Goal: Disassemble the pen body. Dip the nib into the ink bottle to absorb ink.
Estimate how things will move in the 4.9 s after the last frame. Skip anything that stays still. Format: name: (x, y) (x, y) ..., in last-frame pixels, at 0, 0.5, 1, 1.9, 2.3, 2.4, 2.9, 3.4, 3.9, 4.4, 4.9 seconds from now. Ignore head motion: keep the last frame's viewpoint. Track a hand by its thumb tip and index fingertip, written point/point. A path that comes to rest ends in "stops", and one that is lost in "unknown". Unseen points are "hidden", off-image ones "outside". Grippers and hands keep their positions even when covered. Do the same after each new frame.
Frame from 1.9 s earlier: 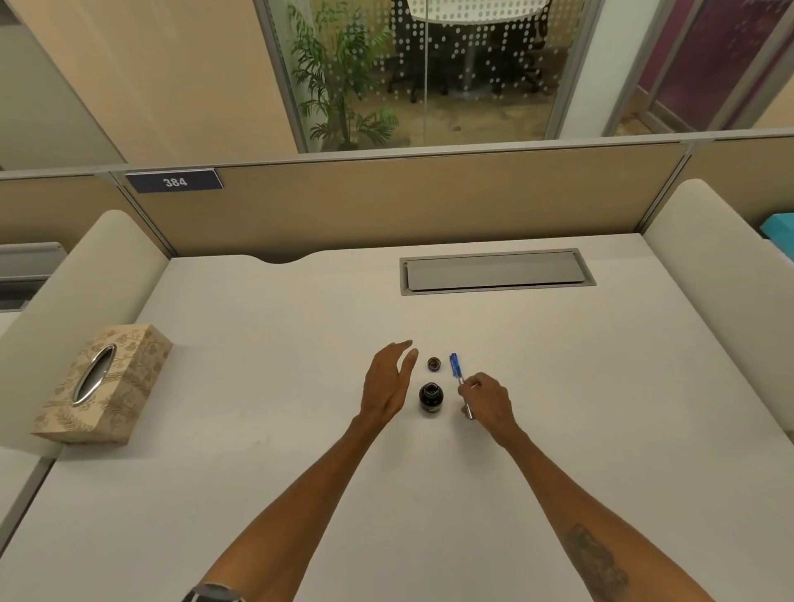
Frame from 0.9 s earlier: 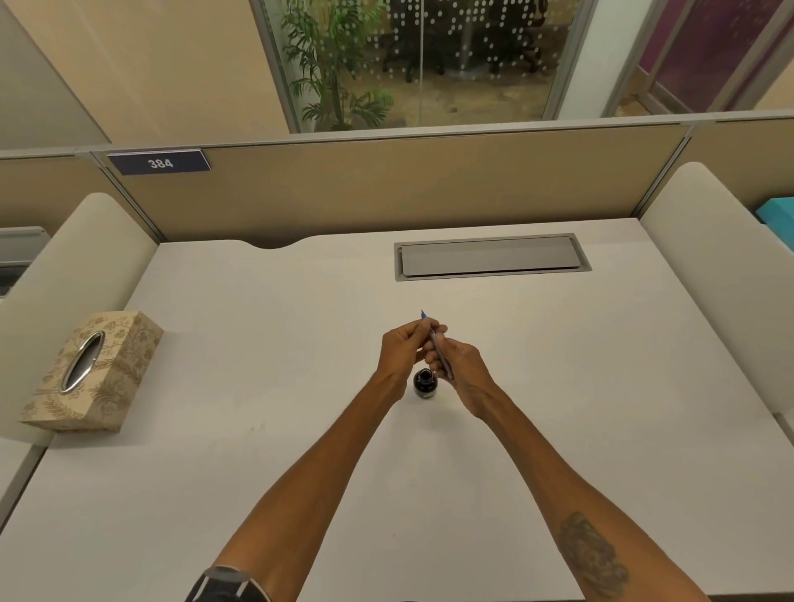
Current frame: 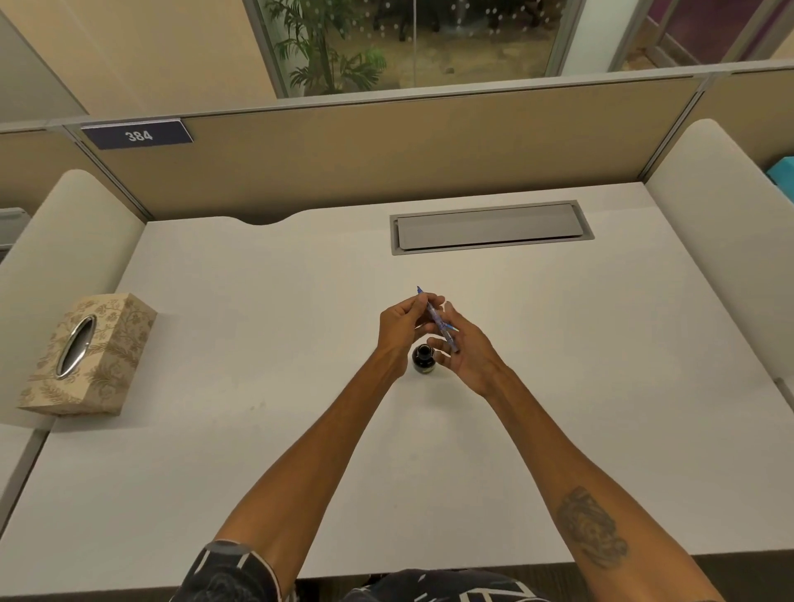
fountain pen nib section with red-tipped converter: (428, 305) (428, 307) (427, 307) (423, 302) (418, 302) (415, 299) (424, 309) (441, 326) (445, 337) (442, 340) (434, 340)
blue-grey pen barrel: (447, 335) (446, 341) (444, 341) (444, 338) (444, 350) (448, 357) (463, 349) (486, 340) (486, 333) (473, 330) (455, 326)
left hand: (422, 299)/(438, 303) (422, 302)/(437, 307) (423, 301)/(436, 306) (418, 295)/(431, 300) (409, 289)/(420, 290) (401, 285)/(412, 284) (408, 297)/(421, 296) (412, 329)/(420, 327) (409, 343)/(407, 330) (429, 365)/(420, 338) (431, 361)/(424, 337)
right hand: (443, 309)/(427, 317) (436, 314)/(425, 317) (440, 312)/(426, 320) (439, 313)/(427, 314) (435, 326)/(422, 328) (442, 333)/(427, 335) (446, 314)/(432, 331) (464, 337)/(461, 343) (470, 338)/(463, 337) (459, 332)/(453, 333) (441, 330)/(437, 332)

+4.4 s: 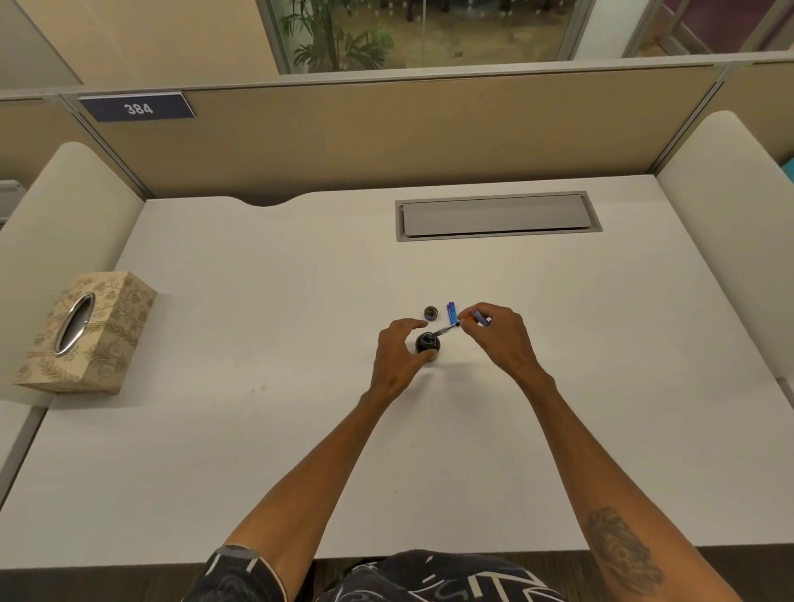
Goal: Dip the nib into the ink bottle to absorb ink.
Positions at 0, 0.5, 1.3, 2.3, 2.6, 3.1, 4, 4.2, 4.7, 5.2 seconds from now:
blue-grey pen barrel: (480, 319) (462, 315) (454, 320) (455, 313) stops
left hand: (433, 353)/(425, 326) (436, 349)/(429, 325) (432, 340)/(430, 329) stops
right hand: (465, 321)/(459, 322) (447, 319)/(443, 320) (439, 324)/(435, 323) (437, 314)/(453, 323) (444, 324)/(444, 324) (442, 317)/(448, 317) (444, 316)/(447, 315) (439, 312)/(454, 321) (440, 314)/(449, 318) (444, 317)/(445, 317)

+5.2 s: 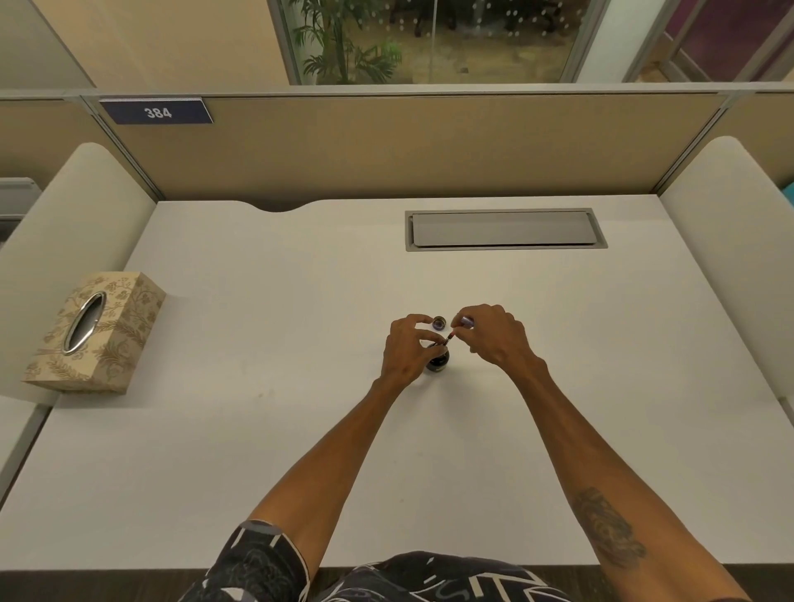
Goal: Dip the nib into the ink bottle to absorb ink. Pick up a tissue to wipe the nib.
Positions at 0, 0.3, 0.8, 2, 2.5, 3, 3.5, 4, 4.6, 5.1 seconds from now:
fountain pen nib section with red-tipped converter: (448, 339) (447, 339) (450, 339) (449, 339) (453, 337) (458, 339) (461, 341) (465, 307) (427, 296) (396, 308)
blue-grey pen barrel: (466, 321) (468, 320) (469, 321) (469, 321) (474, 320) (494, 318) (503, 321) (516, 349) (486, 340) (456, 318)
left hand: (444, 347)/(440, 341) (444, 347)/(442, 343) (445, 347)/(442, 343) (446, 349)/(443, 345) (447, 357)/(442, 335) (440, 360)/(431, 331) (444, 358)/(429, 330) (436, 339)/(436, 330) (413, 294)/(423, 288) (376, 295)/(394, 295)
right hand: (455, 327)/(456, 328) (449, 328)/(457, 332) (458, 328)/(458, 328) (458, 328)/(461, 334) (465, 325)/(464, 328) (482, 321)/(478, 325) (490, 325)/(487, 328) (496, 318)/(494, 319) (463, 302)/(458, 306) (446, 285)/(423, 290)

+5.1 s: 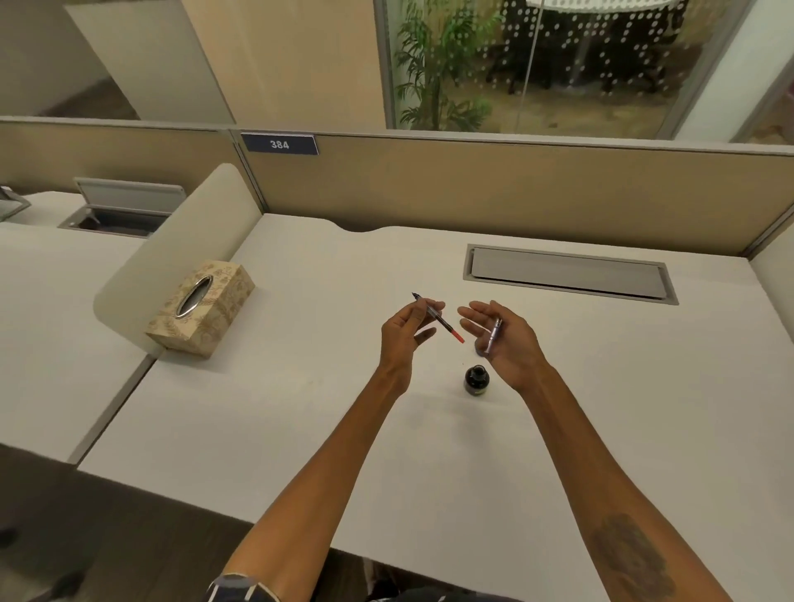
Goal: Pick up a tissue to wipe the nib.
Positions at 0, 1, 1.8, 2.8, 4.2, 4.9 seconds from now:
fountain pen nib section with red-tipped converter: (438, 318) (278, 315) (182, 320) stops
blue-grey pen barrel: (493, 336) (330, 305) (213, 278) hidden hidden hidden
left hand: (422, 303)/(439, 306) (255, 301)/(276, 303) (167, 312)/(178, 307) (163, 315)/(172, 314) (171, 314)/(180, 314) (169, 316)/(178, 314)
right hand: (487, 304)/(466, 307) (311, 278)/(300, 287) (205, 285)/(203, 293) (182, 306)/(193, 297) (188, 295)/(189, 297) (175, 297)/(187, 296)

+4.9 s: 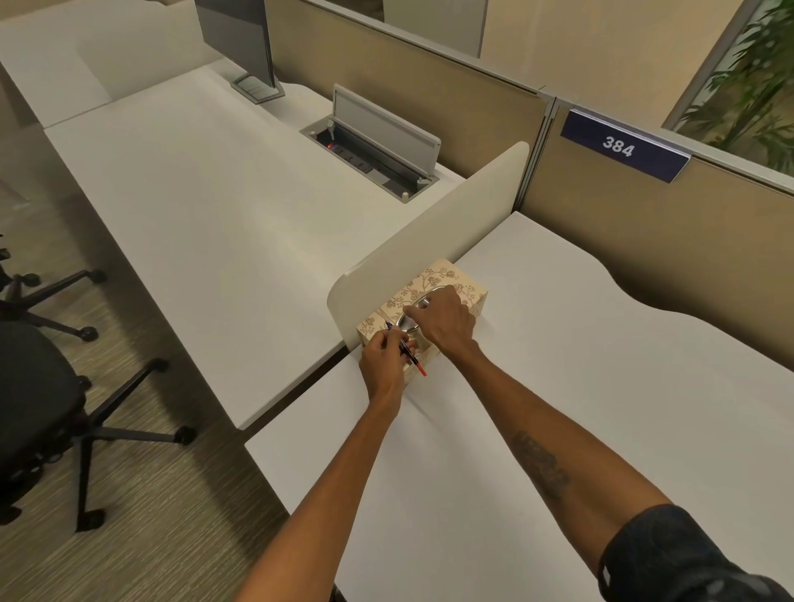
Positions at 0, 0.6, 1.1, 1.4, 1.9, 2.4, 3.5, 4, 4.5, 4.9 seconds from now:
fountain pen nib section with red-tipped converter: (407, 351) (406, 350) (408, 352) (418, 346) (483, 361) (681, 488) outside outside outside outside
blue-grey pen barrel: hidden (447, 289) (485, 295) (503, 304) (572, 333) outside outside outside outside outside
white tissue: hidden (421, 309) (438, 300) (460, 296) (511, 318) (743, 450) outside outside outside outside
left hand: (396, 333)/(403, 333) (399, 333)/(406, 333) (400, 336)/(409, 337) (409, 332)/(418, 334) (475, 331)/(494, 342) (705, 453)/(692, 437) outside outside outside outside
right hand: (410, 311)/(425, 320) (424, 295)/(432, 301) (470, 293)/(469, 299) (475, 299)/(485, 315) (538, 318)/(544, 338) outside/(765, 470) outside outside outside outside

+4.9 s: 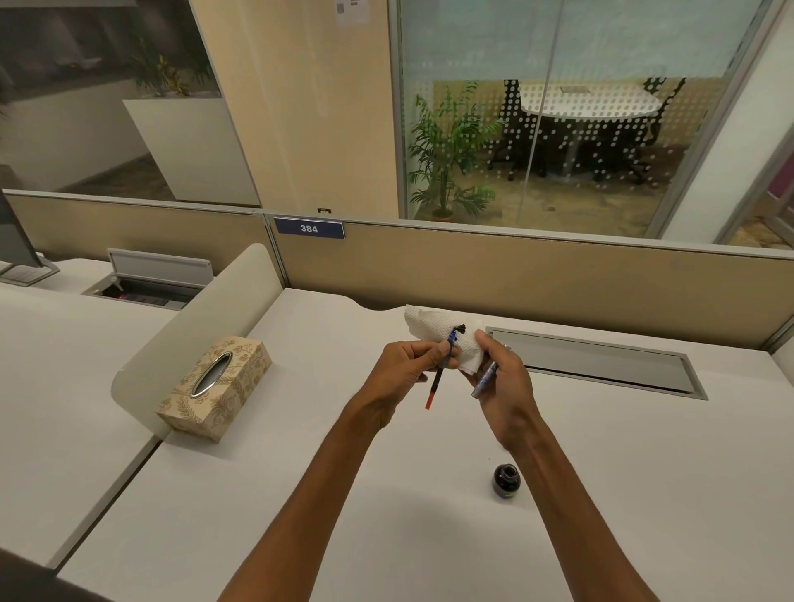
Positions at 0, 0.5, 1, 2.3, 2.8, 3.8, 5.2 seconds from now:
fountain pen nib section with red-tipped converter: (440, 370) (443, 368) (447, 360) (466, 365) (476, 380) (476, 373) (475, 362)
blue-grey pen barrel: (484, 379) (495, 377) (516, 366) (505, 391) (520, 385) (537, 362) (542, 363)
white tissue: (447, 335) (459, 338) (471, 341) (486, 342) (493, 351) (496, 339) (509, 332)
left hand: (445, 344)/(457, 352) (454, 343)/(451, 344) (456, 340)/(452, 337) (471, 343)/(474, 344) (482, 349)/(485, 347) (490, 346)/(488, 343) (485, 340)/(481, 335)
right hand: (479, 335)/(463, 338) (486, 335)/(472, 332) (499, 328)/(486, 337) (498, 344)/(475, 343) (508, 342)/(500, 343) (505, 339)/(489, 336) (524, 324)/(504, 321)

